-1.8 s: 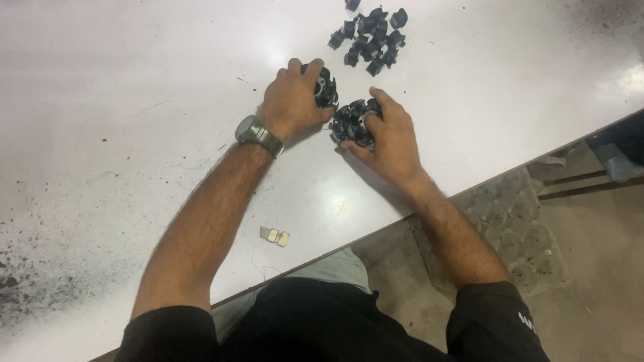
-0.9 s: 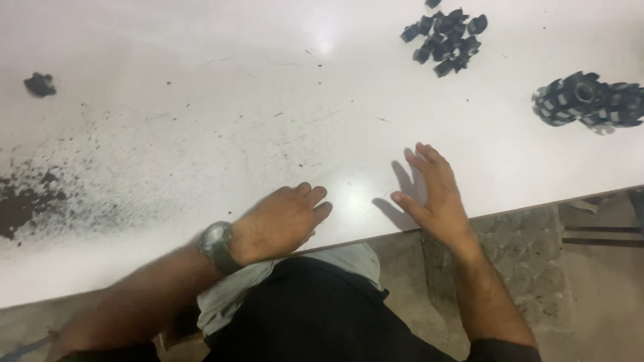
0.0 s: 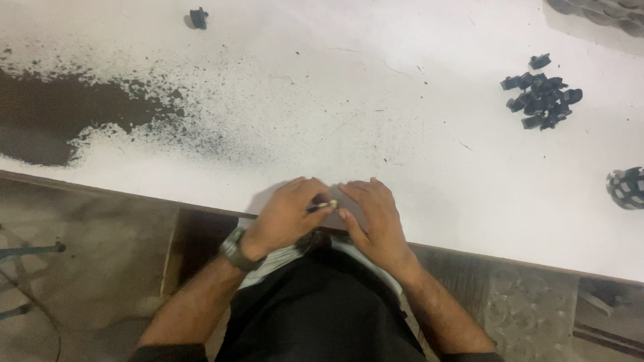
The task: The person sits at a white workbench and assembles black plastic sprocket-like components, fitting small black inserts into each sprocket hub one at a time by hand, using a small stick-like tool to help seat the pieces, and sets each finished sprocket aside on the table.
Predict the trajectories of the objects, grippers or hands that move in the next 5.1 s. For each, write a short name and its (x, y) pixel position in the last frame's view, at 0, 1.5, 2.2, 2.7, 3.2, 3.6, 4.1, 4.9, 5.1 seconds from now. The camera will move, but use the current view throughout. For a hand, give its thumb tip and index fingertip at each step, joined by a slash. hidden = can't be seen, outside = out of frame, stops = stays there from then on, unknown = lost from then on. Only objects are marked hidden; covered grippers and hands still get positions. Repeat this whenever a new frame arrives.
small blade tool with cream tape: (325, 205) (389, 189) (360, 187) (358, 223) (363, 224) (369, 225) (375, 223) (396, 183) (393, 185)
small black plastic spool: (198, 18) (321, 199) (336, 200) (342, 198) (347, 198) (351, 197) (361, 194) (363, 194) (366, 194)
left hand: (332, 208)/(329, 200) (315, 212)/(323, 191) (323, 211)/(324, 204) (332, 211)/(332, 202) (341, 210)/(338, 209) (339, 207)/(338, 200) (349, 204)/(352, 196) (360, 173)/(357, 177) (350, 196)/(348, 189)
right hand: (345, 212)/(340, 195) (390, 196)/(390, 187) (334, 219)/(350, 197) (346, 221)/(349, 212) (347, 222)/(352, 212) (355, 222)/(360, 218) (362, 215)/(363, 211) (363, 209)/(376, 193) (362, 211)/(375, 194)

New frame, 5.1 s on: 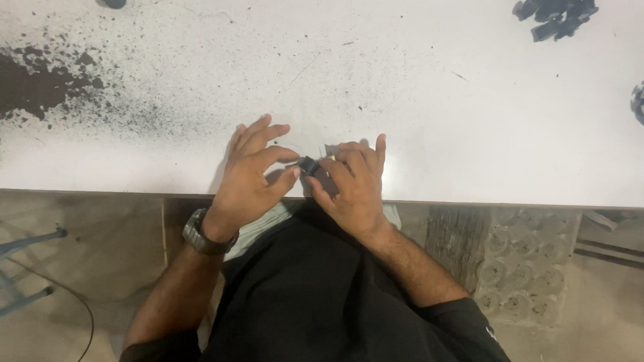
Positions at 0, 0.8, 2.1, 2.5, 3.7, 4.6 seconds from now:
small blade tool with cream tape: (331, 155) (332, 158) (333, 185) (334, 190) (407, 106) (357, 143)
small black plastic spool: (309, 166) (309, 167) (319, 162) (322, 163) (402, 92) (401, 96)
small black plastic spool: (114, 3) (114, 3) (114, 3) (114, 3) (114, 3) (337, 157)
left hand: (293, 171)/(291, 163) (301, 175)/(300, 172) (302, 168)/(301, 159) (308, 166)/(305, 163) outside (325, 174)/(344, 150)
right hand: (312, 182)/(321, 163) (312, 185)/(322, 167) (327, 186)/(334, 177) (323, 181)/(327, 173) (404, 112)/(408, 101) (338, 174)/(352, 152)

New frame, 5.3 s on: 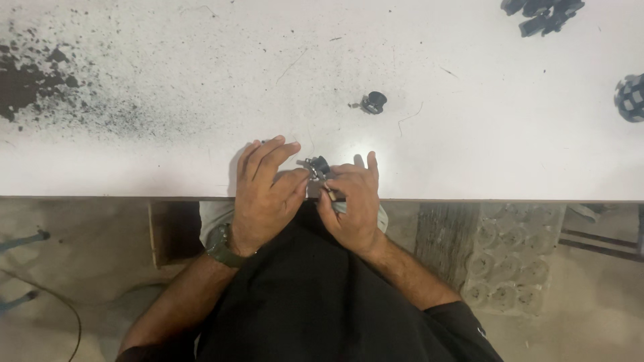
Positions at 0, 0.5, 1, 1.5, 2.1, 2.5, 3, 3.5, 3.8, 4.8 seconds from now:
small blade tool with cream tape: (330, 192) (331, 194) (334, 202) (328, 192) (342, 151) (333, 155) (331, 155) (340, 150) (335, 198) (373, 137)
small black plastic spool: (318, 167) (319, 165) (317, 164) (318, 163) (322, 162) (317, 169) (315, 169) (319, 166) (323, 168) (405, 101)
left hand: (306, 181)/(304, 175) (314, 180)/(309, 179) (304, 175)/(305, 170) (303, 173)/(305, 165) (304, 169)/(305, 162) (307, 176)/(309, 167) (305, 178)/(306, 172) (304, 173)/(299, 171) (314, 177)/(304, 174) outside
right hand: (323, 190)/(329, 182) (320, 187)/(325, 181) (324, 190)/(327, 188) (322, 184)/(320, 181) (320, 178)/(330, 157) (316, 183)/(325, 165) (315, 184)/(324, 166) (326, 179)/(329, 163) (326, 190)/(330, 185) (376, 143)/(384, 128)

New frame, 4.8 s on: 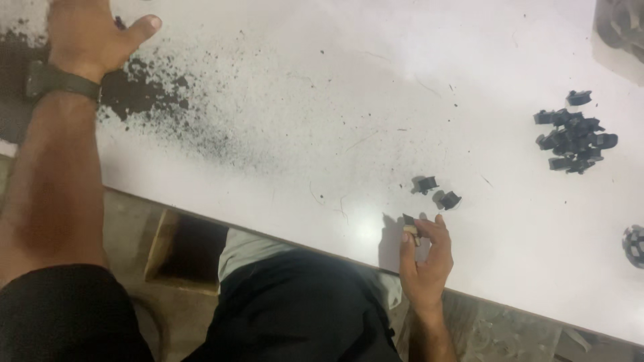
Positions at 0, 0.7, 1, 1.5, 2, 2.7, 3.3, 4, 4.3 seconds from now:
small blade tool with cream tape: (410, 229) (409, 229) (405, 230) (373, 219) (364, 226) (354, 265) (352, 267) stops
small black plastic spool: hidden hidden (320, 181) (349, 228) (352, 240) (346, 239) stops
left hand: (179, 13)/outside (364, 198)/(381, 144) (304, 197)/(312, 161) (356, 240)/(348, 213) (327, 242)/(345, 229) (331, 247)/(334, 241) (335, 251)/(335, 246) (334, 243)/(335, 238) (331, 243)/(334, 238)
right hand: (411, 235)/(422, 225) (408, 233)/(416, 222) (407, 235)/(414, 226) (353, 250)/(366, 227) (339, 245)/(357, 233) (345, 258)/(355, 254) (344, 257)/(350, 254) stops

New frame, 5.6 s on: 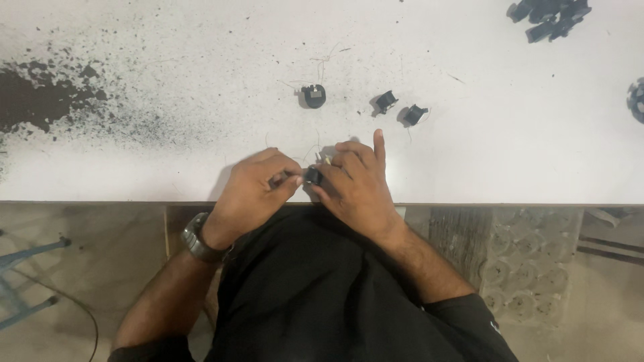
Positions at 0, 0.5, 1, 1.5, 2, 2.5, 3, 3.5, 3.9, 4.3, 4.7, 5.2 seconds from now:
small blade tool with cream tape: (326, 160) (337, 201) (339, 201) (357, 165) (372, 153) (335, 164) (345, 163) (343, 204) (340, 209) (339, 208) (339, 208) (337, 213)
small black plastic spool: (313, 176) (316, 175) (315, 175) (348, 152) (423, 136) (411, 138) stops
small black plastic spool: (314, 96) (314, 96) (314, 96) (314, 96) (320, 129) (322, 155) (323, 180) stops
left hand: (298, 180)/(299, 174) (311, 182)/(303, 180) (314, 183)/(304, 180) (316, 153)/(302, 150) (341, 128)/(321, 119) (327, 190)/(324, 175) (313, 209)/(305, 191) (316, 191)/(312, 183) (313, 193)/(312, 187) (316, 194)/(315, 192) (310, 191)/(310, 186) (311, 192)/(312, 184)
right hand: (316, 191)/(318, 168) (327, 193)/(331, 186) (331, 194)/(334, 190) (356, 170)/(360, 162) (367, 171)/(362, 158) (322, 194)/(328, 171) (332, 192)/(336, 172) (336, 197)/(339, 191) (331, 201)/(333, 194) stops

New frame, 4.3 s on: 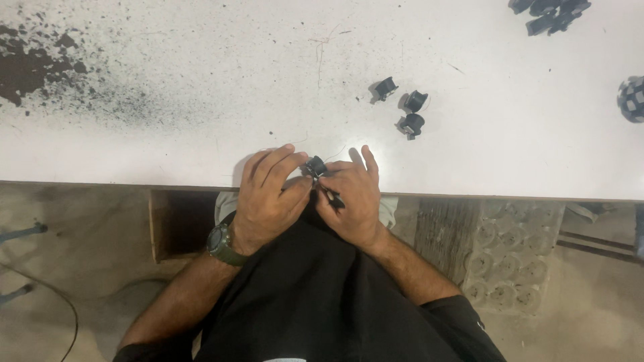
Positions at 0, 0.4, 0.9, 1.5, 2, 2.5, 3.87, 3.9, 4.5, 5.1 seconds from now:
small blade tool with cream tape: (331, 196) (331, 196) (329, 201) (336, 180) (330, 156) (322, 161) (328, 205) (328, 206) (386, 146) (335, 150)
small black plastic spool: (315, 167) (314, 168) (314, 168) (310, 165) (311, 173) (310, 181) (310, 176) (310, 177) (408, 123) (406, 126)
small black plastic spool: hidden (99, 12) (99, 12) (99, 12) (99, 12) (99, 12) hidden hidden outside (302, 162)
left hand: (308, 181)/(307, 179) (303, 178)/(303, 173) (303, 179)/(305, 171) (301, 184)/(289, 162) (296, 184)/(294, 179) (302, 187)/(298, 184) (301, 187)/(293, 186) (301, 186)/(294, 185) (137, 7)/outside (303, 176)/(303, 149)
right hand: (320, 188)/(324, 181) (321, 190)/(325, 185) (323, 186)/(322, 185) (334, 180)/(332, 173) (312, 184)/(322, 164) (308, 191)/(317, 172) (319, 196)/(317, 189) (320, 195)/(318, 188) (385, 152)/(384, 141) (319, 185)/(322, 155)

